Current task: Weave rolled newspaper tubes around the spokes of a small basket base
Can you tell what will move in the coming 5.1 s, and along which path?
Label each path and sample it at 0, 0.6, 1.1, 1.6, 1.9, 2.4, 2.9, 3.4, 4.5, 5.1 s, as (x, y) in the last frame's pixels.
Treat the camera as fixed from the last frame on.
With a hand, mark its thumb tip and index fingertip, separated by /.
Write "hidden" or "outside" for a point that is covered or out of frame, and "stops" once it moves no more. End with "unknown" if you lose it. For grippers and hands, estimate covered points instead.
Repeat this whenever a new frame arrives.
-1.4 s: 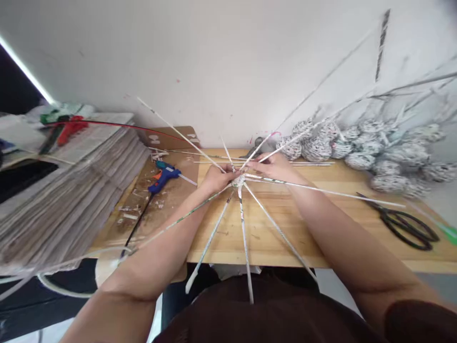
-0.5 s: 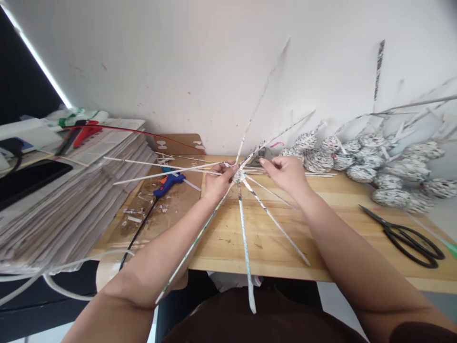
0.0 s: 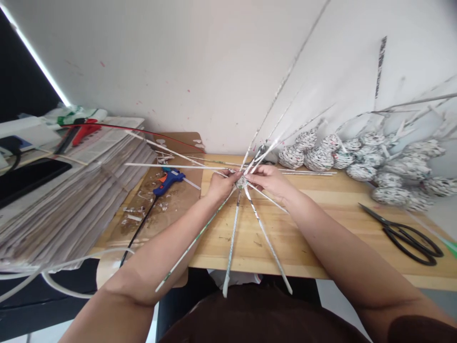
woven newspaper basket base with spokes: (242, 181) (246, 185) (247, 185) (239, 171) (244, 180) (247, 184) (246, 183) (244, 180) (245, 180) (246, 185)
left hand: (246, 173)/(242, 174) (249, 178)/(242, 176) (249, 178)/(242, 176) (238, 166)/(232, 166) (244, 174)/(239, 171) (248, 177)/(241, 175) (245, 176)/(240, 175) (245, 175)/(241, 174) (242, 174)/(240, 172) (249, 178)/(244, 178)
right hand: (244, 176)/(246, 176) (245, 176)/(245, 172) (248, 173)/(248, 173) (243, 170)/(248, 184) (243, 171)/(245, 176) (246, 175)/(250, 181) (247, 173)/(246, 181) (246, 178)/(244, 171) (254, 179)/(248, 178) (249, 177)/(251, 180)

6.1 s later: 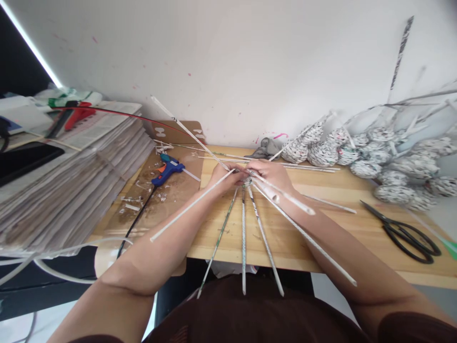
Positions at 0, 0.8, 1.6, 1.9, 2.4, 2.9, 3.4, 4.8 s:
woven newspaper basket base with spokes: (246, 178) (237, 163) (246, 175) (252, 171) (261, 169) (254, 186) (252, 186) (249, 184)
left hand: (251, 174)/(249, 173) (238, 161)/(235, 160) (245, 171)/(241, 169) (251, 171)/(249, 169) (253, 174)/(256, 163) (247, 165)/(250, 169) (243, 176)/(246, 167) (251, 174)/(246, 172)
right hand: (249, 171)/(247, 175) (252, 158)/(251, 165) (247, 166)/(250, 171) (254, 160)/(255, 164) (261, 157)/(263, 162) (250, 177)/(249, 179) (250, 176)/(248, 178) (248, 173)/(248, 176)

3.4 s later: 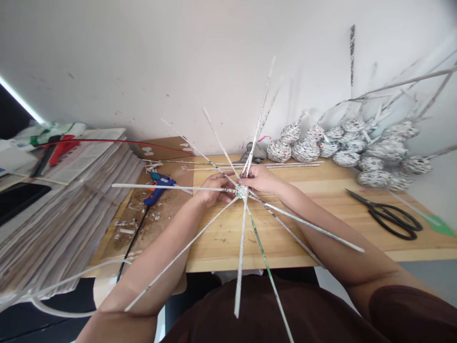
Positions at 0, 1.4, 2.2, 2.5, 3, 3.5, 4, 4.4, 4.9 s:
woven newspaper basket base with spokes: (242, 191) (238, 190) (237, 188) (232, 185) (233, 186) (235, 190) (236, 188) (237, 185) (235, 183)
right hand: (238, 183)/(237, 184) (236, 180)/(237, 182) (233, 175)/(237, 179) (235, 186)/(232, 175) (233, 176)/(232, 177) (237, 179)/(237, 182) (238, 176)/(238, 177) (237, 171)/(239, 171) (238, 172)/(239, 169)

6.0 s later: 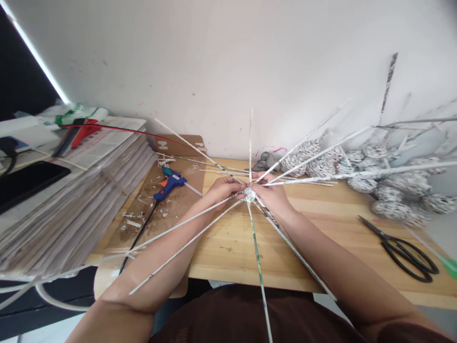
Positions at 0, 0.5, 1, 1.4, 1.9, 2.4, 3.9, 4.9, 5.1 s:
left hand: (246, 188)/(246, 185) (249, 184)/(245, 188) (251, 186)/(247, 190) (251, 186)/(246, 187) (249, 184)/(243, 185) (248, 184)/(241, 184) (260, 188)/(248, 188) (255, 186)/(247, 185) (254, 188)/(247, 183)
right hand: (249, 183)/(251, 177) (247, 184)/(250, 177) (248, 185)/(249, 178) (250, 184)/(251, 177) (248, 180)/(256, 188) (248, 185)/(252, 196) (258, 191)/(260, 191) (253, 182)/(251, 189) (250, 183)/(252, 190)

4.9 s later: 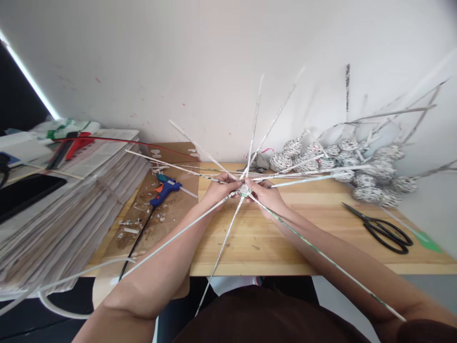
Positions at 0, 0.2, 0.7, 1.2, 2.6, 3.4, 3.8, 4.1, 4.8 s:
right hand: (244, 179)/(244, 186) (241, 180)/(245, 187) (245, 182)/(245, 188) (245, 183)/(245, 189) (247, 181)/(250, 192) stops

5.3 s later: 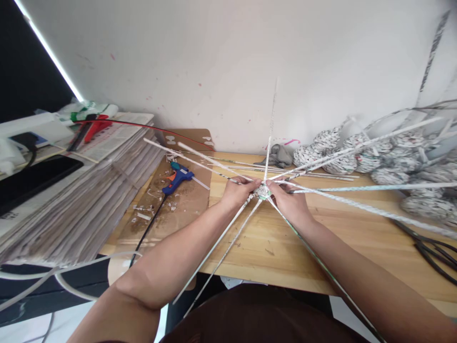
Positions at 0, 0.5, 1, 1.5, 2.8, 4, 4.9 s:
woven newspaper basket base with spokes: (263, 191) (261, 192) (262, 191) (259, 189) (251, 173) (256, 140) (267, 181)
left hand: (267, 181)/(263, 184) (264, 180)/(257, 183) (267, 181)/(261, 182) (263, 180)/(257, 181) (256, 166)/(248, 171) (254, 123)/(246, 132) (262, 175)/(253, 179)
right hand: (266, 179)/(268, 188) (265, 182)/(265, 187) (266, 180)/(268, 186) (266, 179)/(267, 186) (252, 197)/(254, 173) (247, 183)/(259, 137) (264, 189)/(264, 177)

